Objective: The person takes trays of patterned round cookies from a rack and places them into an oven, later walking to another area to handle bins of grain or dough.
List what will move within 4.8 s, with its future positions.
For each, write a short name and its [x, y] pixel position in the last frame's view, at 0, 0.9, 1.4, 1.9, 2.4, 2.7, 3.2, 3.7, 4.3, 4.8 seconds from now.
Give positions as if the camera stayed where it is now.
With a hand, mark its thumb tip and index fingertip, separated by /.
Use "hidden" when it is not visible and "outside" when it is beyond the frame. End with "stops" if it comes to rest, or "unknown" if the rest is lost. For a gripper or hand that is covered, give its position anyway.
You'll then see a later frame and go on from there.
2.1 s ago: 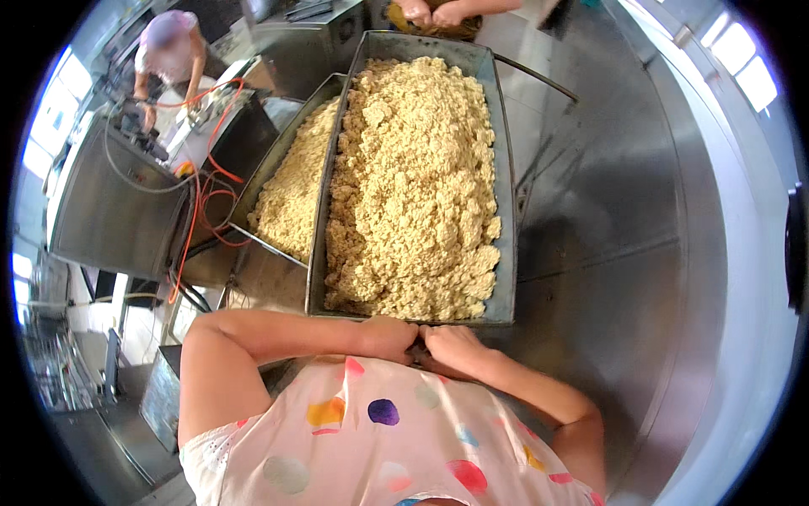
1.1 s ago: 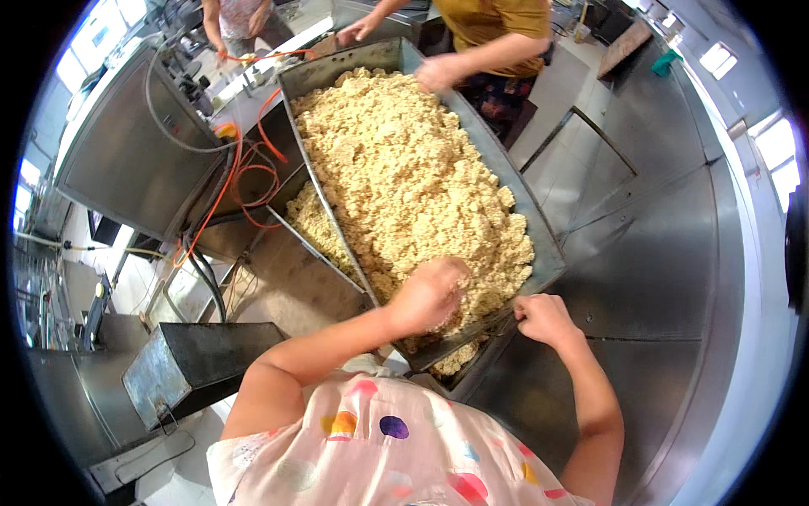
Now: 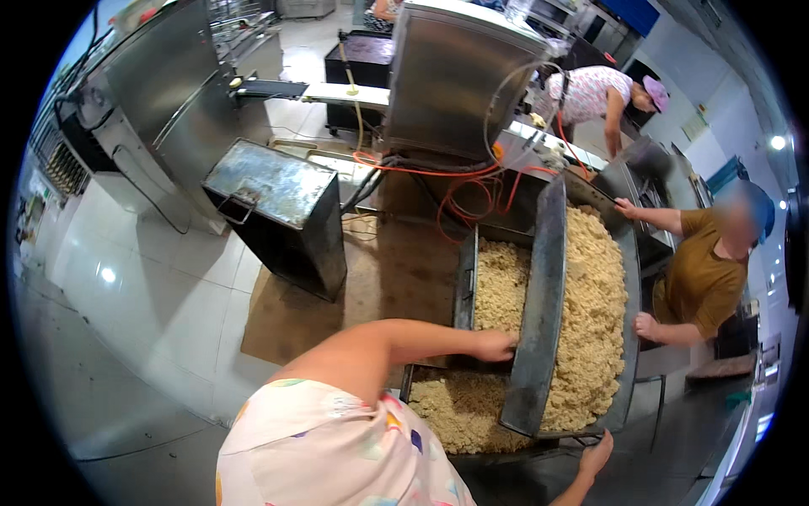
metal bin of crumbly dough: [575, 314] [461, 291] hidden hidden hidden hidden hidden hidden hidden hidden
left hand: [505, 360]/[513, 346] [173, 362]/[176, 363] [131, 350]/[136, 353] [112, 363]/[116, 369] [68, 313]/[71, 317] [66, 322]/[68, 327] [42, 269]/[44, 271] [37, 269]/[38, 274] unknown
right hand: [596, 448]/[607, 432] [242, 301]/[246, 296] [167, 269]/[171, 268] [109, 265]/[112, 265] [106, 245]/[110, 244] [73, 235]/[75, 236] [63, 219]/[66, 220] [50, 214]/[52, 215] unknown

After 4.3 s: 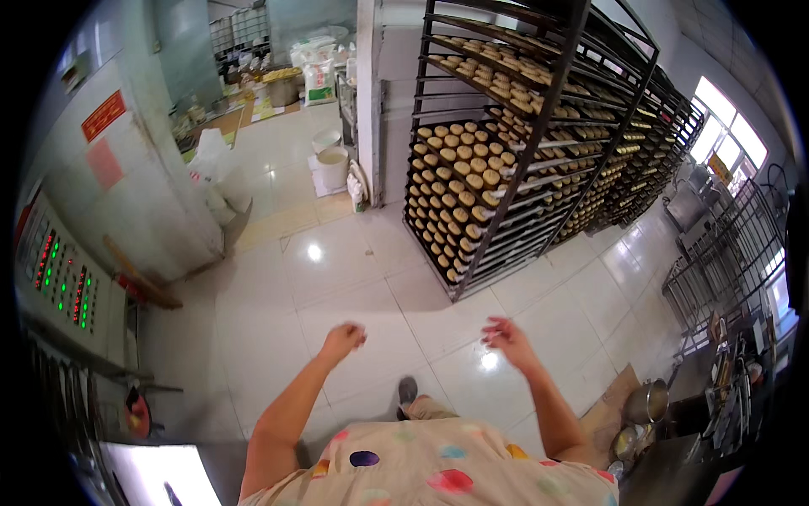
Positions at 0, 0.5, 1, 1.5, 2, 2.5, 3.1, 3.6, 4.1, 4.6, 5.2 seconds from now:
black tray of patterned round cookies: hidden outside outside outside outside [332, 86] [140, 308] [115, 407] [113, 467] [122, 467] outside
left hand: [360, 330]/[362, 335] [416, 45]/[420, 45] outside outside outside [352, 49]/[372, 53] [213, 235]/[204, 272] [146, 408]/[135, 421] [143, 475]/[138, 483] [163, 427]/[165, 435] [181, 487]/[194, 484]
right hand: [492, 337]/[489, 319] [517, 21]/[531, 15] outside outside outside [280, 148]/[309, 156] [97, 299]/[98, 315] [68, 340]/[69, 357] [72, 414]/[75, 420] [91, 410]/[99, 422] [103, 459]/[111, 469]

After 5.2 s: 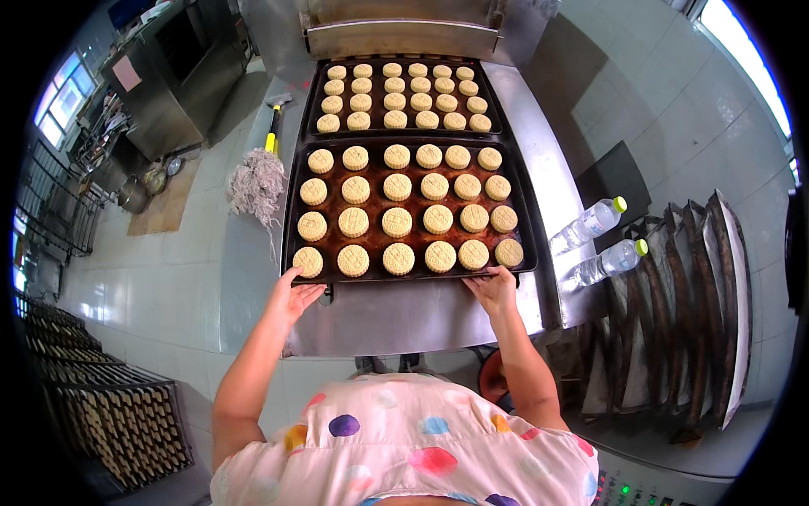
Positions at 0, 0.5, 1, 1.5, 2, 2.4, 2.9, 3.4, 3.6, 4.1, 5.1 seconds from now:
black tray of patterned round cookies: [407, 206] [409, 197] [405, 190] stops
left hand: [298, 269]/[307, 276] [299, 255]/[310, 266] [296, 297]/[297, 291] [259, 312]/[255, 304] [256, 322]/[251, 311] [253, 325]/[249, 315] [275, 314]/[270, 311] [256, 437]/[251, 425] [200, 486]/[197, 479] unknown
right hand: [490, 268]/[481, 259] [492, 253]/[480, 249] [482, 286]/[475, 283] [509, 218]/[519, 199] [496, 220]/[496, 188] [494, 216]/[499, 190] [515, 218]/[519, 202] [251, 400]/[240, 383] [167, 437]/[159, 424] [81, 430]/[78, 421] unknown

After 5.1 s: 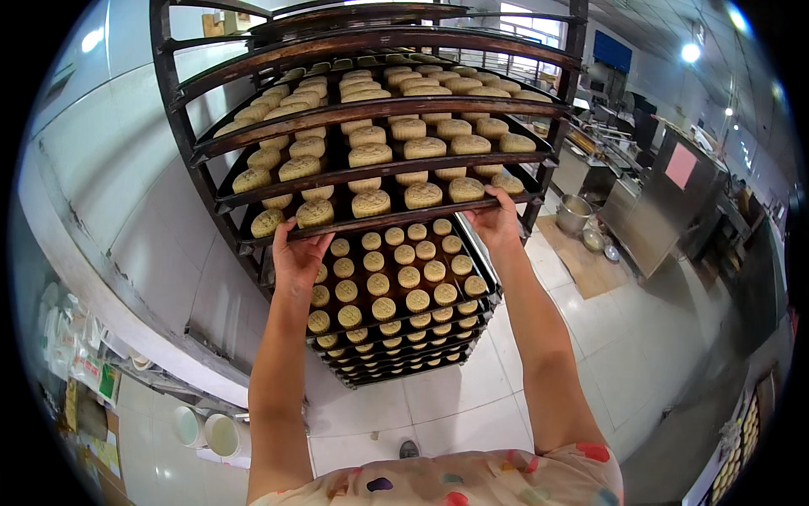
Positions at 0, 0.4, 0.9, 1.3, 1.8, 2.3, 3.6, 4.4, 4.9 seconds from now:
black tray of patterned round cookies: [382, 190] [411, 223] [517, 412] outside hidden hidden hidden hidden hidden
left hand: [290, 219]/[305, 215] [232, 312]/[270, 280] [282, 455]/[310, 429] outside outside outside outside outside outside
right hand: [488, 186]/[480, 184] [533, 250]/[521, 238] [602, 439]/[596, 417] unknown

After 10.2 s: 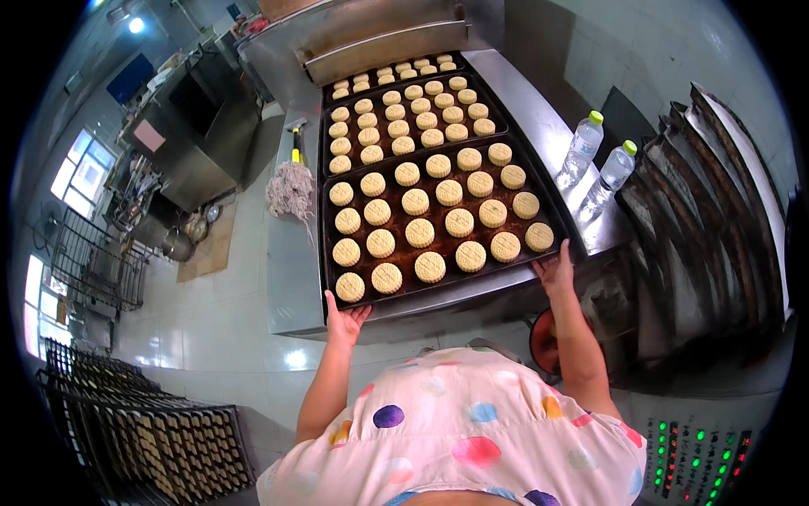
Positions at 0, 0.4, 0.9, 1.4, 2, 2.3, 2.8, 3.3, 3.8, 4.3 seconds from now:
left hand: [327, 291]/[352, 290] [354, 304]/[361, 304] [355, 303]/[361, 306] [354, 305]/[365, 309] [353, 307]/[367, 313] [353, 308]/[368, 314] [355, 308]/[371, 314] [381, 313]/[382, 318] [323, 305]/[321, 310] [325, 305]/[321, 310]
right hand: [567, 239]/[548, 241] [551, 262]/[541, 263] [548, 254]/[535, 259] [547, 253]/[535, 258] [547, 252]/[533, 255] [547, 251]/[534, 253] [546, 246]/[534, 252] [547, 238]/[537, 249] [518, 262]/[525, 259] [514, 265]/[519, 261]

